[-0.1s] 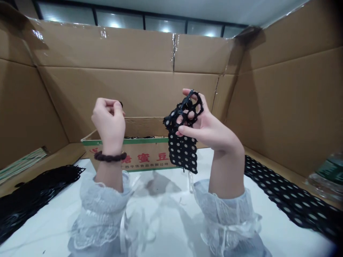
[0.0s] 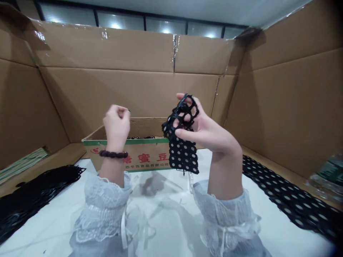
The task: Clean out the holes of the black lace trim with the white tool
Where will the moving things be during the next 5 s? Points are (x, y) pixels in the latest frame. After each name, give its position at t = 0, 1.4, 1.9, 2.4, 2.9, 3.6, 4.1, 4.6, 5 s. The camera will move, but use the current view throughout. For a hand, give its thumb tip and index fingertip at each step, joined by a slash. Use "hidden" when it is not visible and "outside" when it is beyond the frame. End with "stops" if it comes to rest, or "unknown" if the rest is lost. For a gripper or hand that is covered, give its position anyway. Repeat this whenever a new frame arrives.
black perforated lace trim strip: (181, 139) (188, 134) (177, 142) (175, 145) (166, 131) (167, 146) (168, 148) (178, 149) (166, 144)
left hand: (127, 113)/(128, 112) (159, 111)/(161, 110) (164, 114)/(165, 118) (153, 116)/(153, 112) (158, 115)/(158, 118) (162, 121)/(164, 119) (159, 115)/(162, 120) (138, 119)/(137, 115) (155, 113)/(158, 123)
right hand: (175, 132)/(176, 95) (173, 120)/(180, 90) (173, 124)/(174, 99) (173, 123)/(167, 106) (179, 118)/(176, 108) (168, 120)/(166, 123) (170, 119)/(171, 125) (172, 112)/(175, 119) (168, 127)/(172, 120)

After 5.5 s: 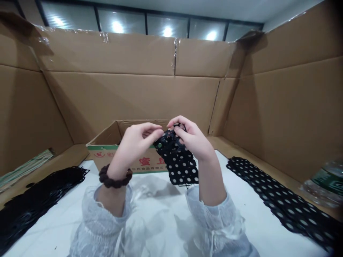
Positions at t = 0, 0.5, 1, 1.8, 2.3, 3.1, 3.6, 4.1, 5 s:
black perforated lace trim strip: (176, 154) (166, 149) (158, 151) (161, 145) (157, 148) (155, 148) (156, 142) (168, 156) (154, 144)
left hand: (162, 131)/(164, 129) (163, 133)/(168, 122) (116, 115)/(122, 115) (149, 133)/(158, 123) (149, 127)/(153, 122) (153, 135)/(158, 124) (154, 131)/(158, 124) (130, 126)/(126, 120) (156, 136)/(158, 134)
right hand: (175, 127)/(170, 126) (167, 129)/(168, 123) (170, 134)/(164, 131) (171, 133)/(162, 118) (157, 129)/(159, 123) (157, 130)/(159, 125) (157, 131)/(158, 127) (159, 139)/(160, 138) (161, 134)/(164, 138)

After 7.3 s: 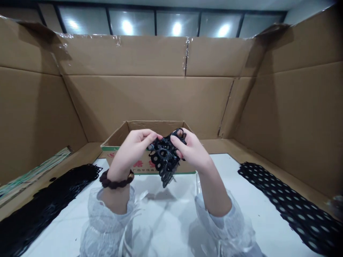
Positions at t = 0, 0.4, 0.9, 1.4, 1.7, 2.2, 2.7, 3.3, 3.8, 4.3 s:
black perforated lace trim strip: (167, 156) (173, 150) (166, 155) (167, 156) (165, 152) (167, 178) (164, 167) (165, 162) (165, 158) (175, 159)
left hand: (162, 134)/(165, 140) (144, 131)/(143, 130) (159, 137)/(161, 142) (154, 133)/(155, 127) (164, 136)/(165, 139) (165, 142)/(166, 145) (162, 139)/(163, 142) (141, 129)/(143, 134) (165, 139)/(164, 144) (153, 129)/(156, 130)
right hand: (168, 136)/(174, 141) (175, 131)/(181, 137) (173, 132)/(177, 137) (169, 137)/(171, 139) (174, 137)/(174, 137) (176, 154)/(168, 151) (165, 144)/(171, 154) (168, 146)/(179, 152) (165, 139)/(172, 146) (170, 135)/(174, 138)

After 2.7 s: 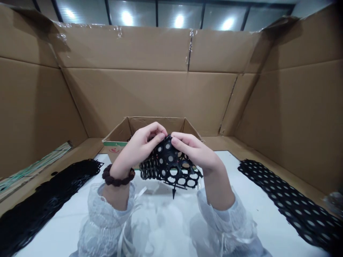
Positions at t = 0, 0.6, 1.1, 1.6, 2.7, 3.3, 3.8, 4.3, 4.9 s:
black perforated lace trim strip: (168, 162) (168, 157) (168, 153) (179, 154) (168, 149) (173, 160) (172, 161) (172, 158) (177, 158)
left hand: (166, 134)/(167, 137) (144, 124)/(146, 129) (169, 134)/(168, 140) (156, 124)/(158, 125) (148, 136)/(164, 125) (147, 142)/(158, 130) (147, 124)/(151, 129) (168, 141)/(168, 139) (159, 128)/(162, 125)
right hand: (170, 139)/(175, 149) (171, 141)/(183, 147) (168, 135)/(176, 142) (174, 130)/(177, 133) (178, 135)/(179, 141) (172, 133)/(172, 141) (167, 141)/(170, 147) (166, 138)/(170, 136) (172, 134)/(179, 129)

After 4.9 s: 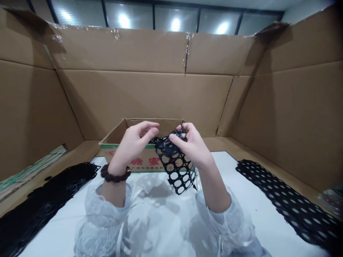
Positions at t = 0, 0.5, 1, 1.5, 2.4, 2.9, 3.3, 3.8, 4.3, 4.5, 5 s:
black perforated lace trim strip: (176, 160) (176, 154) (171, 152) (171, 158) (172, 160) (175, 160) (172, 157) (172, 158) (173, 159) (173, 158) (164, 153)
left hand: (158, 130)/(160, 127) (140, 128)/(141, 123) (141, 122)/(145, 124) (165, 135)/(171, 131) (164, 131)/(168, 133) (124, 124)/(125, 123) (161, 135)/(158, 140) (160, 130)/(161, 132) (138, 128)/(133, 121) (158, 136)/(165, 136) (167, 141)/(170, 132)
right hand: (170, 135)/(178, 130) (174, 136)/(181, 127) (169, 142)/(175, 130) (167, 136)/(174, 136) (167, 136)/(165, 137) (174, 133)/(175, 137) (167, 136)/(173, 128) (167, 141)/(169, 131) (170, 144)/(168, 132) (168, 143)/(166, 131) (164, 137)/(164, 138)

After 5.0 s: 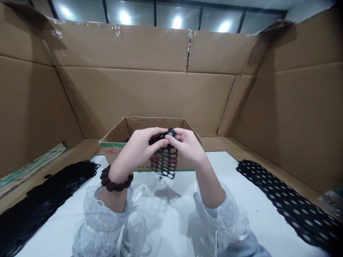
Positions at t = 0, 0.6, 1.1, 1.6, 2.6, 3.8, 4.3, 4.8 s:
black perforated lace trim strip: (165, 153) (166, 157) (174, 157) (180, 153) (176, 156) (171, 155) (174, 154) (180, 150)
left hand: (167, 140)/(170, 131) (164, 134)/(167, 138) (142, 123)/(143, 123) (133, 122)/(135, 122) (153, 122)/(158, 119) (154, 123)/(154, 129) (167, 135)/(169, 136) (152, 128)/(154, 124)
right hand: (164, 136)/(165, 138) (164, 143)/(168, 150) (167, 137)/(169, 137) (174, 137)/(179, 130) (173, 144)/(170, 128) (165, 133)/(171, 141) (170, 129)/(170, 138) (180, 125)/(180, 131)

